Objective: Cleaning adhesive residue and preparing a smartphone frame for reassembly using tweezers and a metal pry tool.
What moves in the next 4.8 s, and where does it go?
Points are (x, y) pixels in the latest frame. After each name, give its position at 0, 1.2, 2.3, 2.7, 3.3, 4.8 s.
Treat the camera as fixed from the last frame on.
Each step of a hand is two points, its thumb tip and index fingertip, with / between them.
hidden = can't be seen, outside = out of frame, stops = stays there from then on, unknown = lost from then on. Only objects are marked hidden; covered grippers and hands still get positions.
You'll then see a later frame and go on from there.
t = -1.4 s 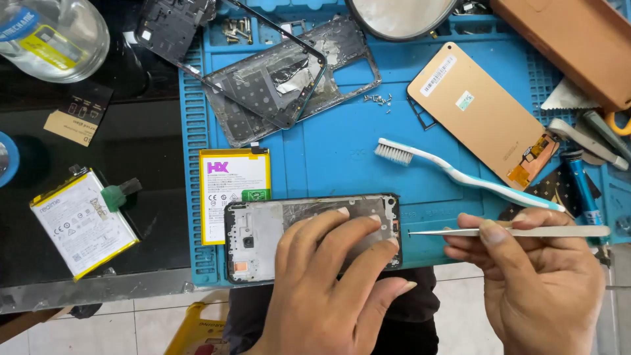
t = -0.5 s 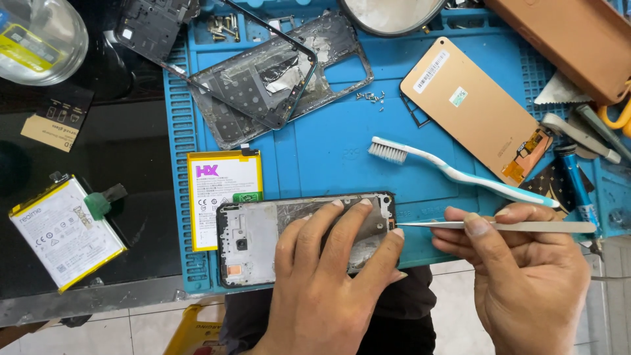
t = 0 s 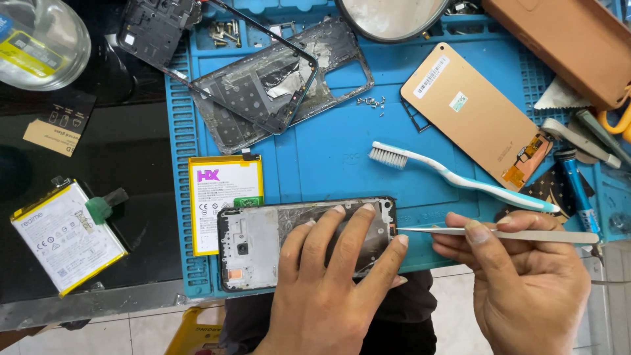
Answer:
silver metal tweezers: (499, 235) (505, 241) (497, 245) (497, 245) (497, 244) (497, 221)
left hand: (407, 275)/(404, 241) (415, 239)/(404, 232) (407, 243)/(398, 242) (407, 244)/(399, 241) (409, 243)/(400, 240) (409, 255)/(396, 250)
right hand: (477, 221)/(496, 226) (487, 234)/(508, 235) (483, 240)/(499, 239) (485, 241)/(500, 233) (482, 237)/(499, 238) (478, 214)/(493, 215)

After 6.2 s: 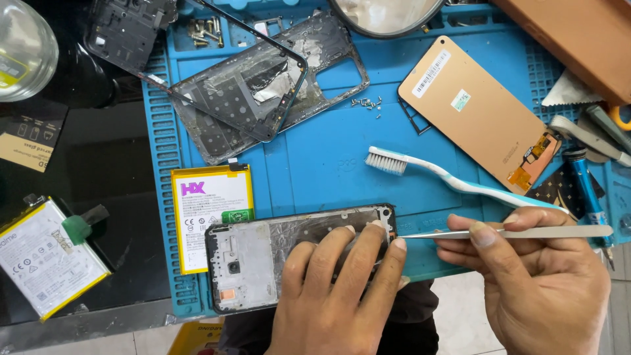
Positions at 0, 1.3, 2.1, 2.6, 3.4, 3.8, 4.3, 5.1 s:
left hand: (406, 267)/(402, 246) (425, 285)/(399, 251) (436, 297)/(397, 246) (448, 298)/(397, 242) (431, 294)/(397, 243) (429, 292)/(397, 246) (429, 280)/(398, 250) (421, 297)/(396, 249)
right hand: (481, 225)/(496, 232) (486, 221)/(505, 229) (485, 223)/(507, 229) (483, 228)/(511, 229) (483, 226)/(509, 231) (484, 226)/(510, 230) (482, 225)/(505, 233) (483, 225)/(504, 233)

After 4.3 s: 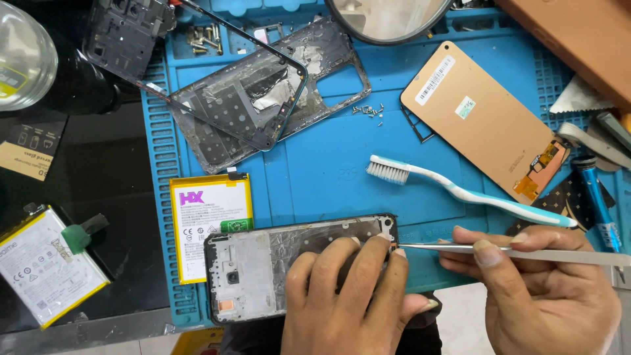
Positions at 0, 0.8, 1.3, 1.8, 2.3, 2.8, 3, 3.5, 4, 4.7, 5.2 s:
left hand: (433, 296)/(401, 262) (424, 315)/(399, 261) (434, 298)/(402, 257) (446, 313)/(402, 260) (443, 310)/(402, 257) (431, 306)/(403, 262) (432, 305)/(403, 262) (420, 296)/(401, 261) (411, 294)/(400, 259) stops
right hand: (488, 236)/(512, 245) (489, 236)/(511, 245) (492, 238)/(517, 245) (493, 238)/(518, 245) (490, 240)/(516, 248) (491, 239)/(519, 250) (487, 236)/(516, 250) (499, 240)/(524, 245) (498, 240)/(524, 245) (484, 237)/(508, 251) (484, 240)/(507, 252)

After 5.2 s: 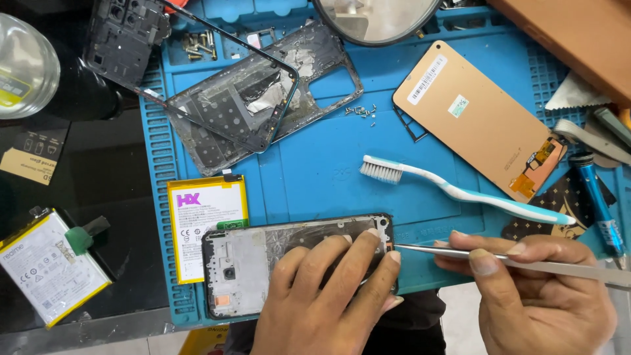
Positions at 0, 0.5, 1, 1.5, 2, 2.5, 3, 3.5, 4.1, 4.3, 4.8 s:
silver metal tweezers: (517, 261) (516, 263) (521, 262) (522, 266) (520, 268) stops
left hand: (403, 295)/(396, 260) (403, 293)/(397, 259) (398, 299)/(383, 253) (395, 268)/(394, 242) (399, 285)/(395, 244) (414, 307)/(396, 242) (424, 306)/(395, 240) (403, 305)/(386, 252) (413, 315)/(395, 245) (417, 334)/(389, 256) (418, 323)/(399, 246)
right hand: (480, 240)/(503, 252) (478, 240)/(506, 256) (500, 243)/(522, 256) (504, 249)/(523, 254) (503, 252)/(528, 256) (501, 258)/(520, 260) (503, 253)/(521, 272) (507, 252)/(530, 262) (510, 251)/(536, 262) (505, 254)/(532, 262) (503, 258)/(534, 262)

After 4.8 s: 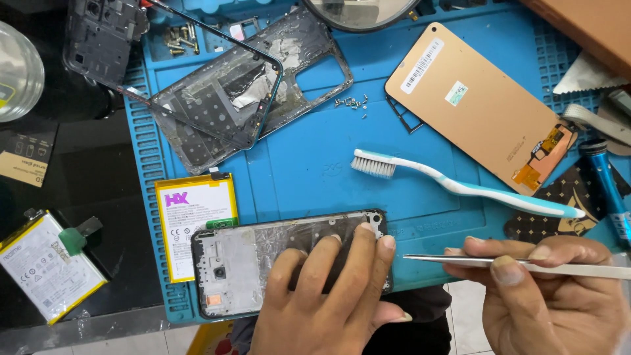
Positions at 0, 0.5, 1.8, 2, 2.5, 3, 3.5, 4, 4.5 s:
left hand: (406, 322)/(389, 241) (400, 331)/(380, 247) (389, 282)/(395, 243) (387, 281)/(396, 239) (394, 290)/(395, 240) (387, 292)/(394, 242) (386, 299)/(394, 235) (384, 295)/(391, 238) (380, 286)/(390, 240)
right hand: (502, 252)/(536, 256) (503, 247)/(531, 253) (519, 251)/(546, 253) (520, 251)/(547, 252) (517, 251)/(547, 251) (516, 248)/(542, 255) (514, 246)/(542, 245) (514, 247)/(541, 245) (512, 247)/(536, 246)

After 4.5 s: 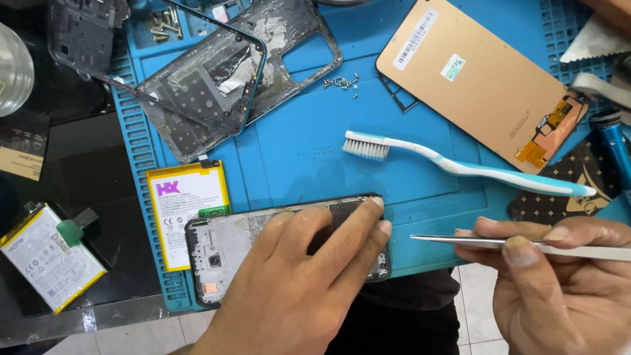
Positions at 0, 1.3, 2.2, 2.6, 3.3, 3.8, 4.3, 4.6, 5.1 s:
silver metal tweezers: (538, 247) (537, 245) (535, 245) (536, 247) (537, 246) (567, 275) (565, 274) (546, 285) (553, 284)
left hand: (373, 273)/(384, 225) (352, 264)/(378, 222) (370, 275)/(385, 225) (371, 279)/(370, 224) (366, 275)/(386, 224) (354, 256)/(385, 223) (361, 261)/(385, 224) (351, 250)/(384, 222) (342, 263)/(381, 224)
right hand: (517, 231)/(543, 228) (513, 227)/(541, 231) (510, 229)/(537, 236) (512, 231)/(541, 237) (514, 229)/(540, 235) (564, 266)/(591, 248) (562, 261)/(583, 239) (535, 264)/(558, 253) (508, 270)/(510, 229)

